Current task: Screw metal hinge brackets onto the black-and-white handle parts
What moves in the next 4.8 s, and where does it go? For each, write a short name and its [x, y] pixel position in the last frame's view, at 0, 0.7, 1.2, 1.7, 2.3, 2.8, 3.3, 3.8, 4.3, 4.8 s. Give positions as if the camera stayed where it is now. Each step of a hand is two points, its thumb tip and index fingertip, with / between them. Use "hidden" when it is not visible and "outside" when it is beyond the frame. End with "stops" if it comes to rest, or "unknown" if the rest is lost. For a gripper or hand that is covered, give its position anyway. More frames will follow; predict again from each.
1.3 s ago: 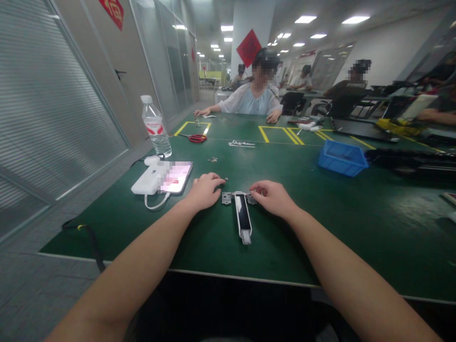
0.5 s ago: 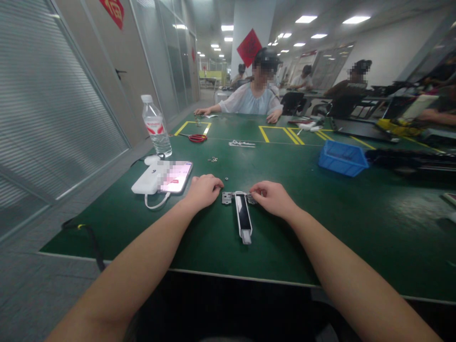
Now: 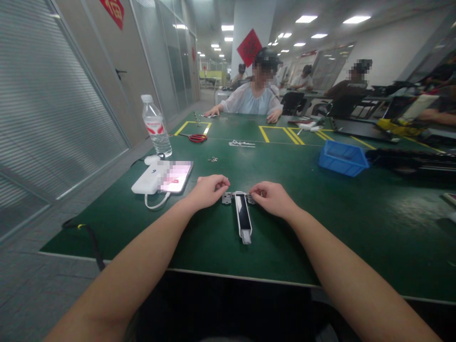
small silver screw: [229, 185] [226, 192] [230, 194] [230, 194] [230, 194] [230, 194] [230, 194] [229, 195] [223, 195] [225, 195]
left hand: [226, 188]/[228, 188] [224, 194]/[227, 193] [227, 197]/[227, 196] [228, 197]/[228, 195] [227, 196]/[228, 194] [228, 196]/[228, 195] [229, 196]/[228, 195] [228, 196]/[226, 196] [219, 198]/[226, 195] [222, 197]/[224, 196]

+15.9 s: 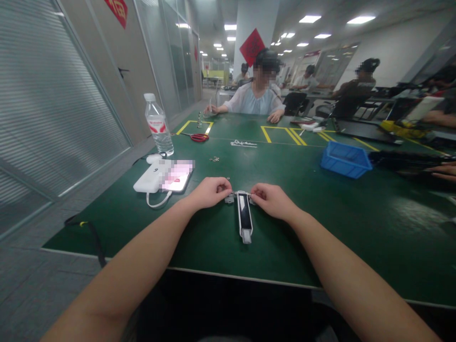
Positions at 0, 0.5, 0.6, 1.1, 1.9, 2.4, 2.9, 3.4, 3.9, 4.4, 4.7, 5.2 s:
left hand: [230, 192]/[230, 193] [229, 196]/[231, 192] [229, 195]/[231, 192] [230, 195]/[230, 191] [230, 193]/[229, 194] [230, 195]/[230, 194] [231, 197]/[231, 190] [232, 197]/[232, 192] [230, 193]/[228, 196] [232, 193]/[229, 193] [233, 190]/[231, 175] [229, 180]/[232, 182]

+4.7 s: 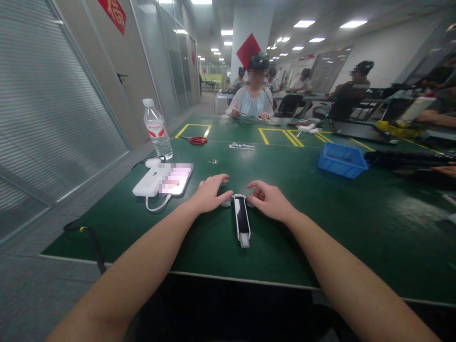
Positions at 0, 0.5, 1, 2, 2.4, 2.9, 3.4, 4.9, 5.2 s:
left hand: [231, 193]/[230, 178] [228, 182]/[231, 184] [220, 189]/[221, 190] [235, 197]/[236, 197] stops

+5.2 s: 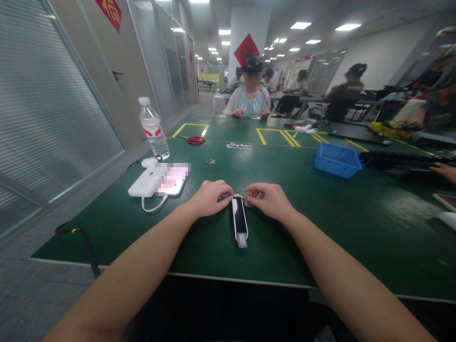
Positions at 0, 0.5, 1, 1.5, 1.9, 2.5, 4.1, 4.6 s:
right hand: [249, 199]/[244, 193] [250, 199]/[244, 190] [250, 199]/[244, 191] [249, 199]/[244, 193] [249, 197]/[244, 191] [248, 192]/[245, 188] stops

